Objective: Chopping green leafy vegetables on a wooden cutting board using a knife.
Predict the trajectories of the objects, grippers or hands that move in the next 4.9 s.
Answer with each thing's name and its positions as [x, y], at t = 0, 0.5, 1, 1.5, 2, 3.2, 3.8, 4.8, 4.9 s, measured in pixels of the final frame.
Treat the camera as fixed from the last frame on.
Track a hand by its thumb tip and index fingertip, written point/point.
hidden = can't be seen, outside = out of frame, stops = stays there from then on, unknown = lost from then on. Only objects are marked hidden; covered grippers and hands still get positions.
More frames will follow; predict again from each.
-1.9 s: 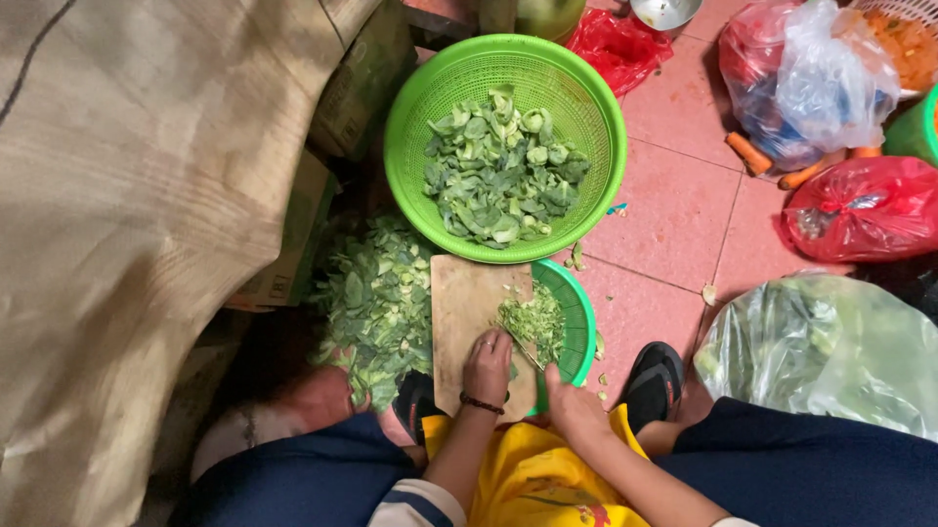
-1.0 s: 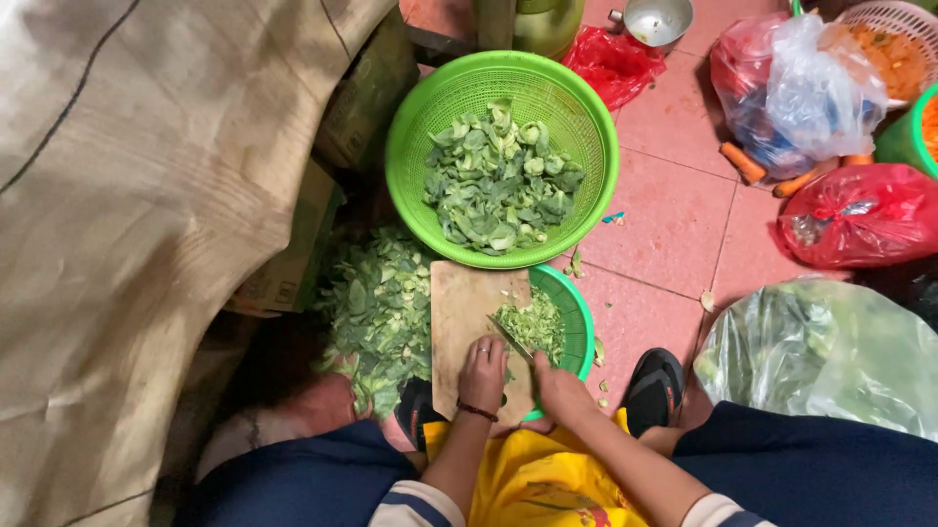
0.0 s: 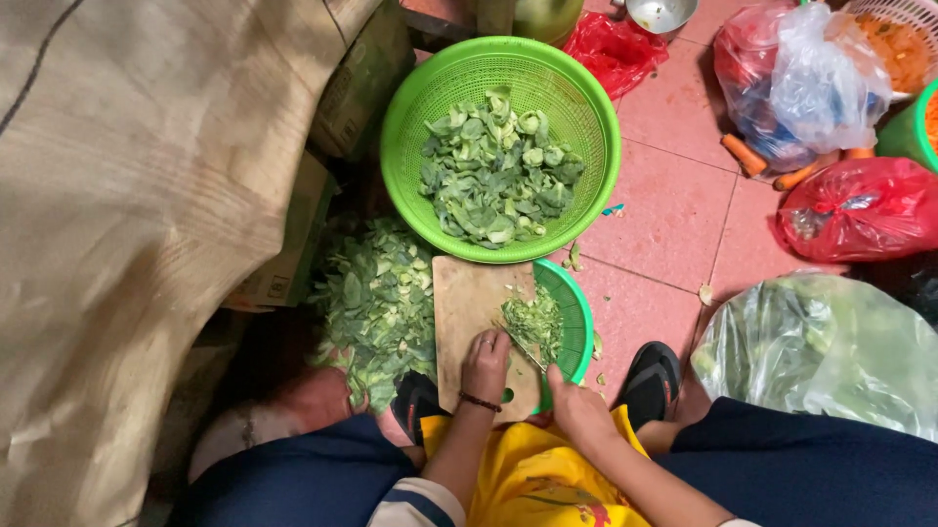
kitchen knife with red handle: [538, 365] [536, 362] [524, 347] [530, 358] [532, 366] [532, 363] [535, 359] [522, 367] [518, 362]
left hand: [504, 347]/[505, 336] [503, 343]/[500, 336] [500, 346]/[499, 339] [499, 341]/[498, 339] [492, 338]/[490, 337] [491, 338]/[489, 332] [491, 343]/[493, 337] [477, 338]/[480, 341] [483, 341]/[482, 338]
right hand: [559, 395]/[558, 381] [542, 400]/[553, 374] [544, 372]/[539, 350] [547, 386]/[547, 372] [530, 412]/[543, 371] [529, 416]/[544, 364] [537, 404]/[549, 366] [542, 394]/[539, 370] [535, 388]/[533, 370]

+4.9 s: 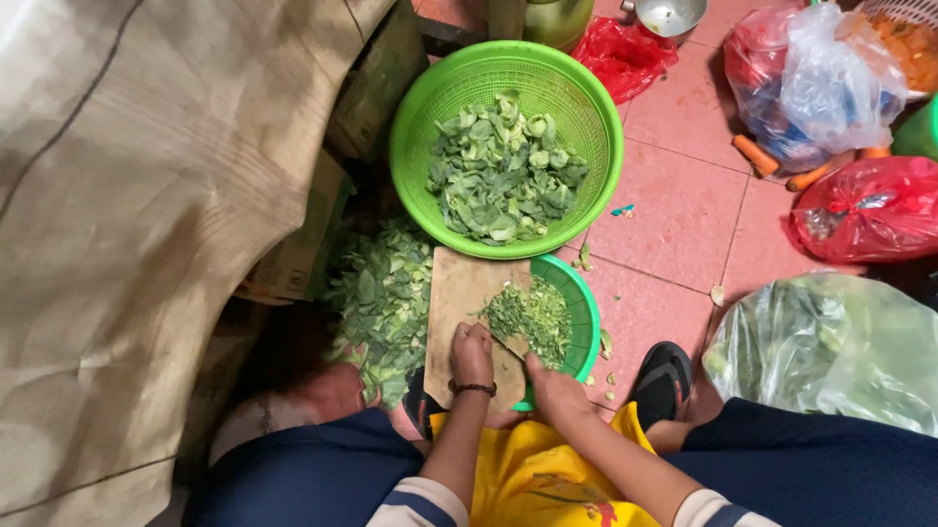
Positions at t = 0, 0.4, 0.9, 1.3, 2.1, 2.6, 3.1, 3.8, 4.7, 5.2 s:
kitchen knife with red handle: [522, 359] [520, 362] [516, 364] [515, 366] [578, 359] [563, 372] [580, 365] [581, 358] [555, 357] [543, 357]
bunch of shredded greens: [523, 315] [521, 315] [521, 315] [520, 315] [515, 320] [563, 317] stops
handful of green leaves: hidden hidden hidden hidden hidden hidden [463, 195] [484, 213] [510, 327] [505, 324]
left hand: [487, 338]/[486, 336] [479, 338]/[481, 337] [479, 340]/[478, 338] [477, 339]/[476, 339] [491, 321]/[481, 297] [497, 291]/[504, 277] [472, 204]/[454, 190] [498, 225]/[474, 207] [523, 334]/[521, 309] [516, 327]/[513, 319]
right hand: [539, 385]/[536, 367] [538, 386]/[535, 366] [530, 390]/[531, 370] [535, 385]/[530, 372] [604, 397]/[597, 371] [589, 392]/[583, 371] [596, 389]/[599, 369] [589, 394]/[596, 357] [550, 415]/[571, 370] [564, 385]/[563, 377]

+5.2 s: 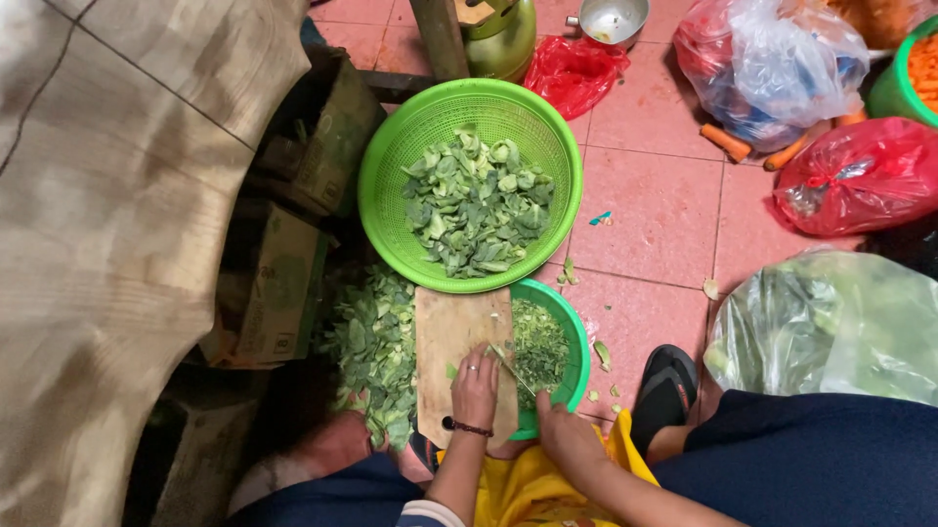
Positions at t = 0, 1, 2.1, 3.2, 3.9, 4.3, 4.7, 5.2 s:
kitchen knife with red handle: [528, 388] [527, 381] [516, 372] [522, 365] [524, 369] [525, 379] [522, 367] [526, 377]
right hand: [551, 415]/[549, 407] [552, 409]/[549, 401] [544, 399]/[537, 379] [547, 392]/[539, 378] [545, 391]/[535, 374] [530, 433]/[539, 384] [544, 391]/[534, 374] [541, 408]/[539, 381]

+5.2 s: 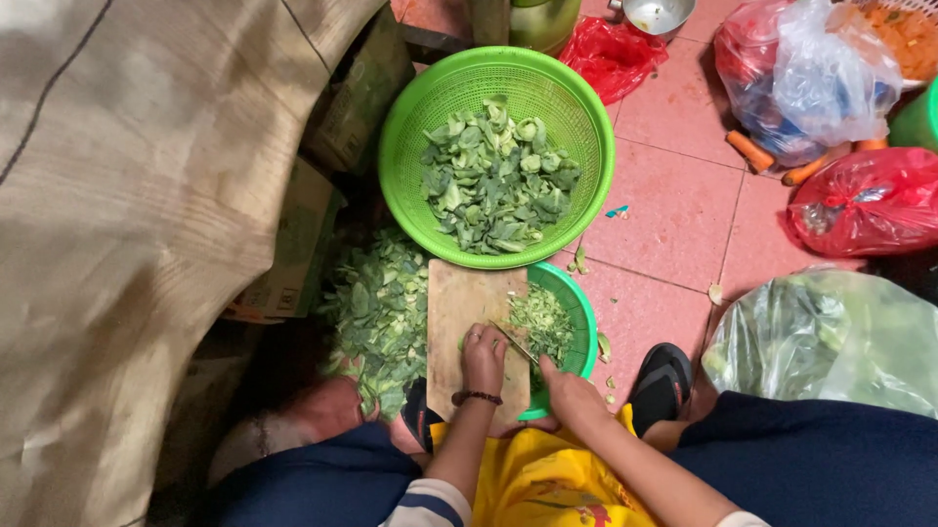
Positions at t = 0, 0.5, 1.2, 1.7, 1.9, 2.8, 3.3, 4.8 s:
handful of green leaves: [495, 334] [492, 333] [492, 340] [492, 339] [502, 340] [501, 336] [504, 335] [527, 317]
right hand: [546, 392]/[546, 365] [555, 383]/[548, 361] [556, 375]/[548, 353] [549, 375]/[543, 361] [563, 377]/[557, 360] [556, 389]/[552, 370] [562, 382]/[555, 362] [535, 411]/[543, 363]

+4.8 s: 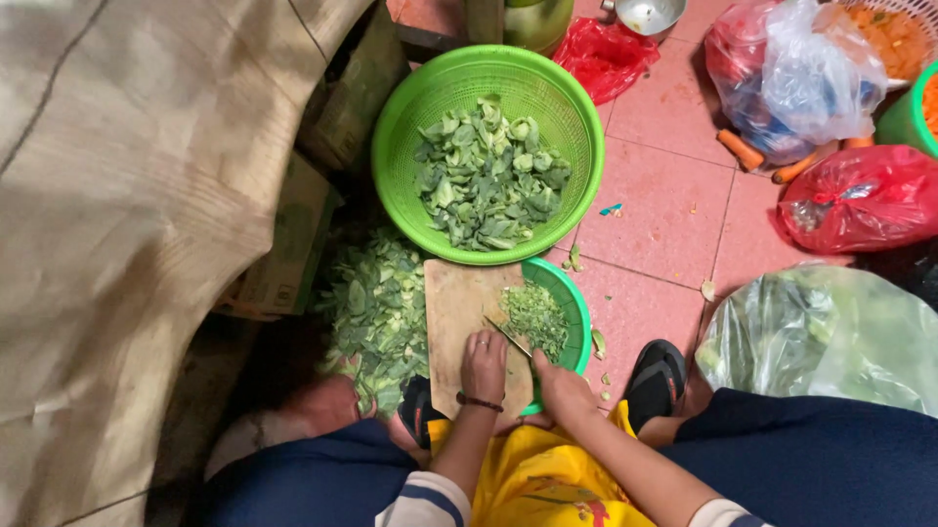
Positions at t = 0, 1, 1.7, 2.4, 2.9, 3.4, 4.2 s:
kitchen knife with red handle: [526, 353] [534, 364] [523, 358] [524, 371] [518, 371] [509, 370] [540, 353]
handful of green leaves: [525, 315] [521, 317] [520, 319] [523, 321] [523, 322] [520, 322] [543, 327]
left hand: [503, 343]/[500, 340] [501, 345]/[496, 333] [491, 352]/[493, 345] [488, 343]/[485, 344] [478, 344]/[479, 344] [473, 344]/[474, 345] [426, 326]/[417, 314]
right hand: [533, 409]/[541, 361] [530, 413]/[545, 363] [540, 392]/[538, 360] [528, 415]/[540, 380] [540, 399]/[537, 379] [530, 395]/[526, 380] [546, 373]/[551, 365]

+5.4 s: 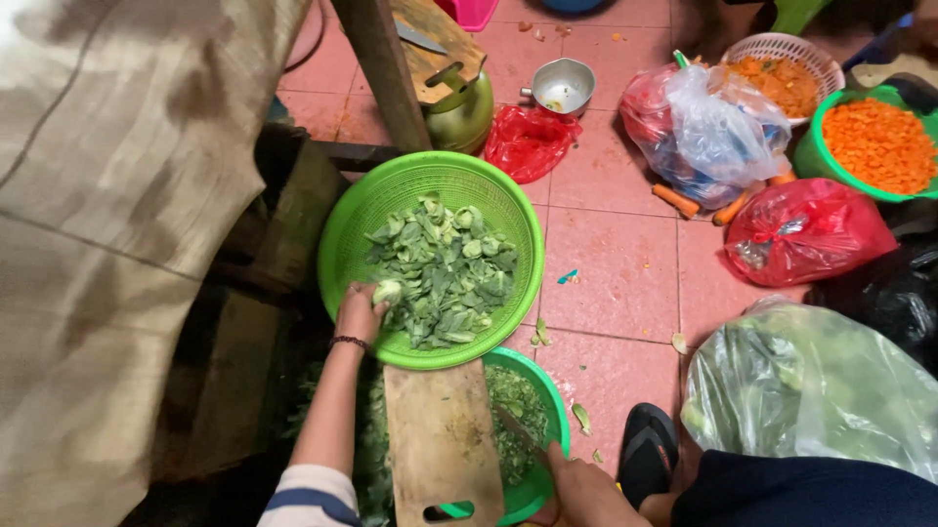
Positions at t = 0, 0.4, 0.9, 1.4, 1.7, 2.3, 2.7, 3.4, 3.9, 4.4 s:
kitchen knife with red handle: [536, 448] [500, 435] [491, 447] [484, 427] [486, 427] [482, 421] [486, 427] [478, 426] [488, 437] [483, 417]
small pale green cabbage sprout: [387, 293] [455, 421] [455, 417] [457, 413] [459, 408] [454, 410] [455, 407] stops
left hand: [384, 306]/[378, 289] [446, 432]/[445, 408] [463, 427]/[440, 399] [462, 423]/[452, 407] [454, 425]/[448, 406] [449, 423]/[448, 411] [448, 418]/[445, 416] [449, 419]/[444, 414] [459, 423]/[452, 419] [451, 431]/[449, 419]
right hand: [547, 506]/[554, 457] [516, 501]/[521, 454] [516, 475]/[513, 463] [512, 460]/[503, 445] [511, 460]/[506, 441] [509, 450]/[501, 430] [514, 460]/[505, 438] [509, 459]/[498, 437] [502, 496]/[502, 434] [509, 446]/[503, 431]

